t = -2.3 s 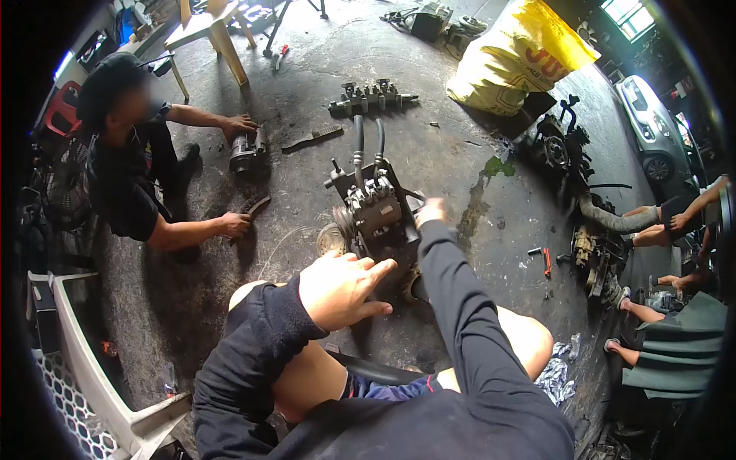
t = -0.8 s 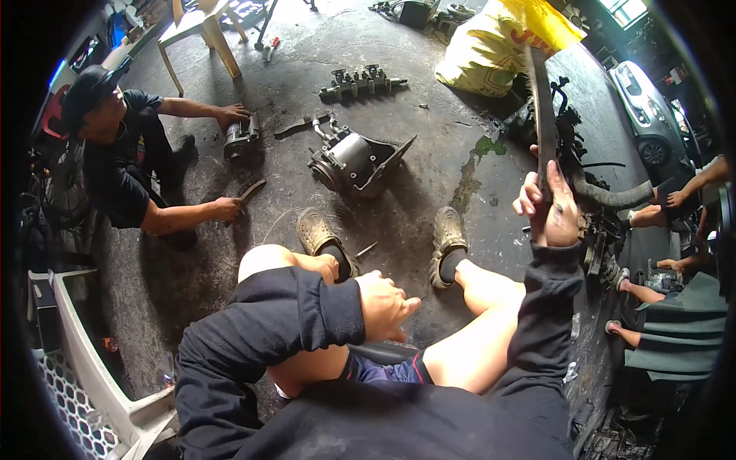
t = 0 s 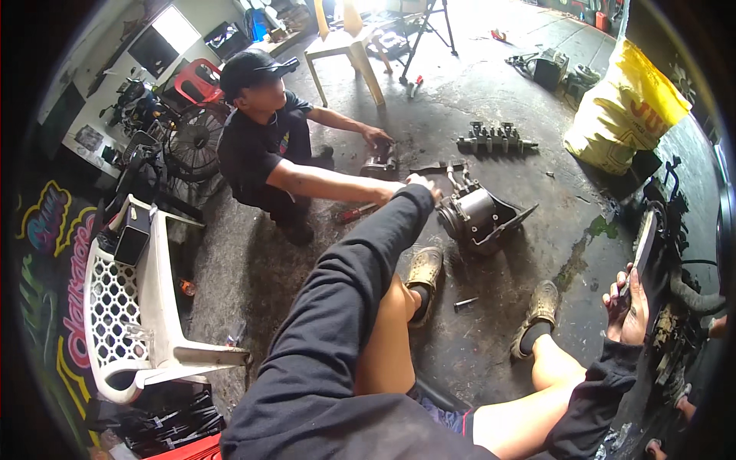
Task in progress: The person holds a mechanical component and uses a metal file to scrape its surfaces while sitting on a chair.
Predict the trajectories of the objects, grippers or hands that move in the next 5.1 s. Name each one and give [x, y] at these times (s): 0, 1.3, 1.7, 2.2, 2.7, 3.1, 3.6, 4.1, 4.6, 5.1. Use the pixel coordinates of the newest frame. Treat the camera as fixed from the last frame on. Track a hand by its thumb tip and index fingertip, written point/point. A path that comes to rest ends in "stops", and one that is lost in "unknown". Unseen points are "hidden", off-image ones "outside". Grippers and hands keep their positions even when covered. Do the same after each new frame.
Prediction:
metal compressor with bracket and hoses: [477, 216] [477, 216] [477, 216] [448, 206] [535, 220] [552, 229] [523, 244] [489, 251] [504, 289] [520, 302]
wire brush with dark handle: [642, 247] [626, 273] [573, 381] [569, 373] stops
orange and black utility knife: [621, 329] [621, 329] [621, 329] [621, 329] [620, 336] [619, 340] [609, 304] [673, 354] [646, 289] [616, 348]
left hand: [431, 204]/[435, 192] [460, 228]/[459, 215] [435, 177]/[422, 165] [417, 147]/[412, 156] [489, 172]/[483, 171] [515, 193]/[507, 200] [527, 220]/[512, 220] [519, 266]/[515, 253] [512, 258]/[490, 254] [507, 237]/[487, 234]
right hand: [638, 274]/[629, 264] [624, 302]/[619, 297] [558, 398]/[566, 397] [592, 372]/[602, 367] [610, 351]/[623, 343] [611, 344]/[617, 346] [609, 303]/[607, 303] [674, 363]/[671, 352] [653, 301]/[645, 291] [606, 354]/[615, 351]

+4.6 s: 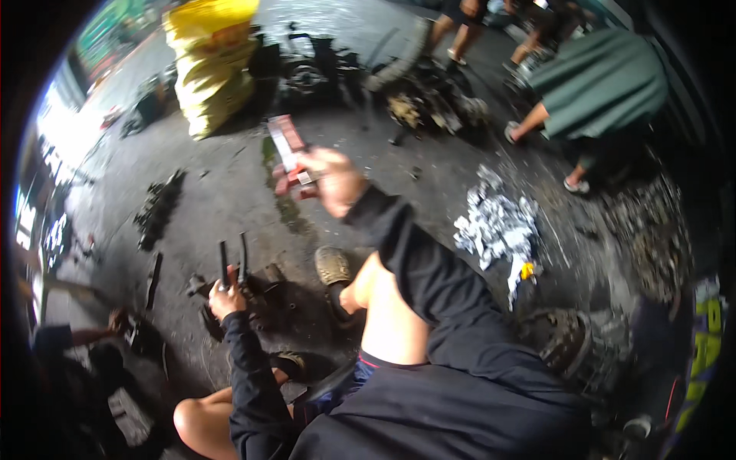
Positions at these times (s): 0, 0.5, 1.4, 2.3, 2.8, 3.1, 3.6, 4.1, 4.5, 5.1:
metal compressor with bracket and hoses: [239, 301] [253, 292] [366, 237] [336, 223] [270, 261] [257, 276] [245, 294] [235, 295] [238, 293] [238, 301]
orange and black utility knife: [292, 155] [365, 192] [414, 321] [439, 274] [439, 276] [428, 258] [389, 222] [374, 225] [379, 218] [412, 185]
left hand: [233, 269]/[227, 284] [216, 263]/[213, 277] [367, 294]/[354, 293] [380, 252]/[373, 252] [225, 274]/[223, 281] [214, 273]/[215, 280] [224, 268]/[223, 279] [226, 268]/[222, 280] [226, 268]/[222, 278] [228, 266]/[223, 271]
right hand: [297, 157]/[286, 161] [364, 206]/[368, 194] [401, 325]/[403, 325] [429, 270]/[433, 272] [423, 274]/[429, 273] [423, 258]/[424, 254] [395, 233]/[387, 231] [380, 225]/[373, 230] [386, 220]/[378, 226] [421, 189]/[402, 196]

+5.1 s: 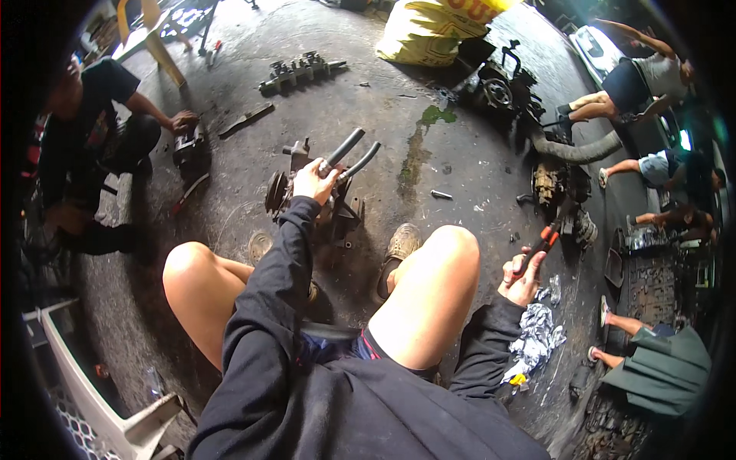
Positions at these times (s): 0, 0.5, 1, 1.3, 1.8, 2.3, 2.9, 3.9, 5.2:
metal compressor with bracket and hoses: [322, 202] [302, 196] [326, 208] [299, 194] [295, 200] [300, 201] [284, 200] [294, 194] [305, 190]
orange and black utility knife: [541, 247] [590, 235] [517, 194] [463, 193] [417, 180] [387, 182] [358, 185] [381, 184] [445, 213]
left hand: [340, 169]/[328, 168] [349, 168]/[331, 180] [328, 152]/[318, 165] [266, 132]/[264, 142] [241, 171]/[239, 168] [238, 181]/[243, 187] [216, 187]/[227, 194] [259, 206]/[269, 208] [257, 192]/[258, 186]
right hand: [545, 256]/[525, 248] [603, 243]/[583, 223] [530, 189]/[514, 171] [470, 200]/[461, 191] [419, 190]/[421, 176] [387, 188]/[394, 175] [359, 190]/[363, 178] [383, 191]/[387, 171] [449, 216]/[445, 199]

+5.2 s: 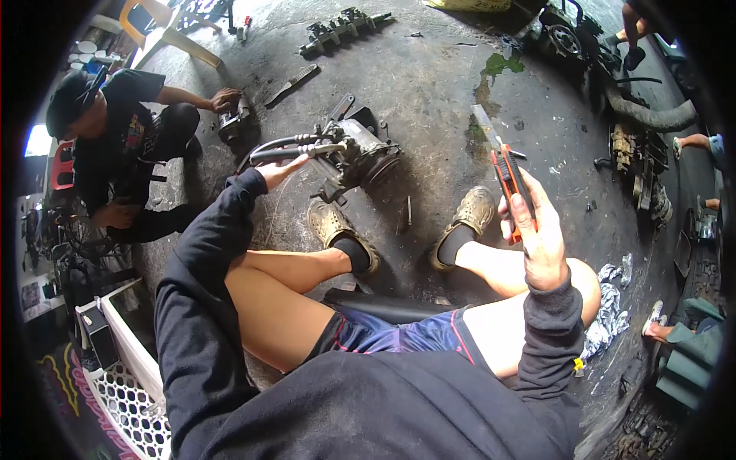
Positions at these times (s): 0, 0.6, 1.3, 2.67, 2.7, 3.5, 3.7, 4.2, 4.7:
metal compressor with bracket and hoses: [357, 155] [397, 128] [420, 130] [359, 143] [361, 143] [340, 170] stops
orange and black utility knife: [511, 190] [526, 181] [509, 147] [520, 157] [521, 156] [460, 148] [463, 148] [453, 173] [382, 209]
left hand: [303, 163]/[305, 156] [373, 51]/[357, 69] [452, 54]/[431, 58] [293, 156]/[301, 169] [292, 161]/[303, 173] [285, 221]/[286, 229] [238, 189]/[226, 194] [428, 409]/[460, 379] [433, 344]/[440, 329]
right hand: [516, 197]/[511, 171] [537, 181]/[531, 167] [526, 150]/[518, 136] [542, 184]/[522, 129] [540, 183]/[522, 130] [469, 162]/[464, 127] [494, 143]/[465, 119] [450, 173]/[457, 140] [381, 215]/[389, 207]

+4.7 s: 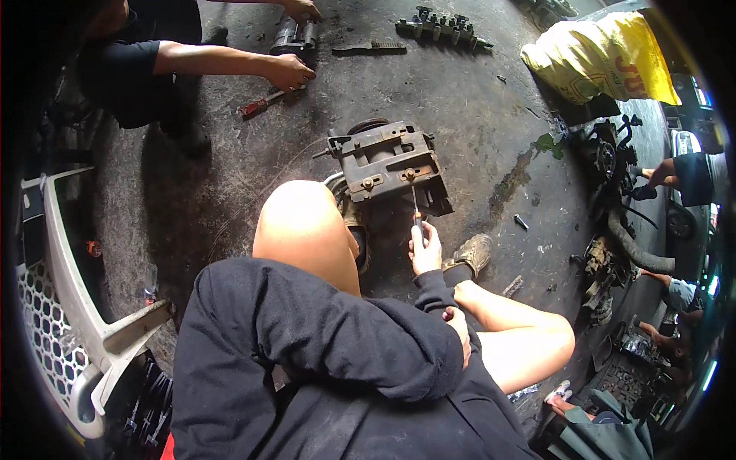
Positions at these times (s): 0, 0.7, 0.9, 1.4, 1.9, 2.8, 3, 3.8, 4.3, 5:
orange and black utility knife: [417, 222] [427, 217] [422, 219] [424, 219] [422, 220] [415, 214] [416, 209] [427, 207] [447, 188] [442, 196]
left hand: [441, 368]/[446, 356] [448, 365]/[449, 342] [452, 365]/[452, 342] [452, 365]/[450, 343] [449, 362]/[448, 341] [448, 362]/[450, 338] [447, 357]/[451, 332] [447, 357]/[446, 335] [456, 353]/[454, 339] [445, 349]/[445, 330]
right hand: [417, 229]/[423, 222] [424, 211]/[421, 217] [421, 213]/[416, 221] [422, 211]/[418, 220] [424, 207]/[416, 219] [407, 220]/[427, 196] [408, 215]/[429, 194] [422, 201]/[429, 190] [451, 192]/[452, 175] [440, 195]/[444, 183]

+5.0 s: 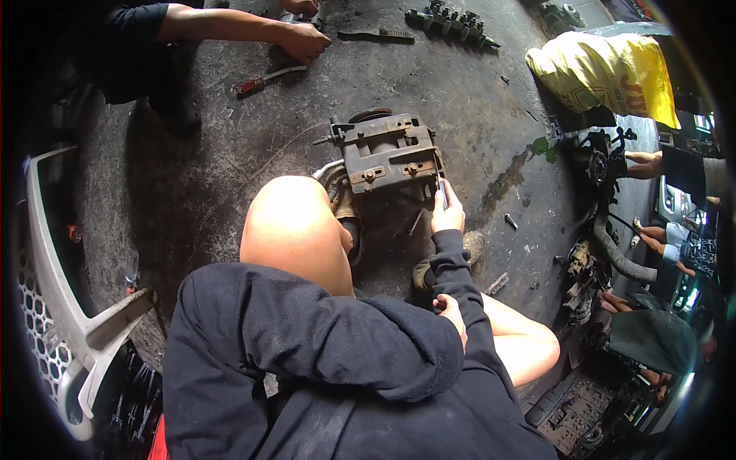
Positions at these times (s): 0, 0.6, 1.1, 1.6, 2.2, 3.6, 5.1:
orange and black utility knife: [442, 193] [431, 192] [421, 193] [415, 199] [417, 195] [417, 191] [426, 197]
right hand: [439, 192]/[444, 180] [427, 201]/[438, 183] [416, 203]/[429, 181] [413, 205]/[424, 184] [412, 198]/[428, 183] [418, 202]/[425, 185] [432, 190]/[424, 207]

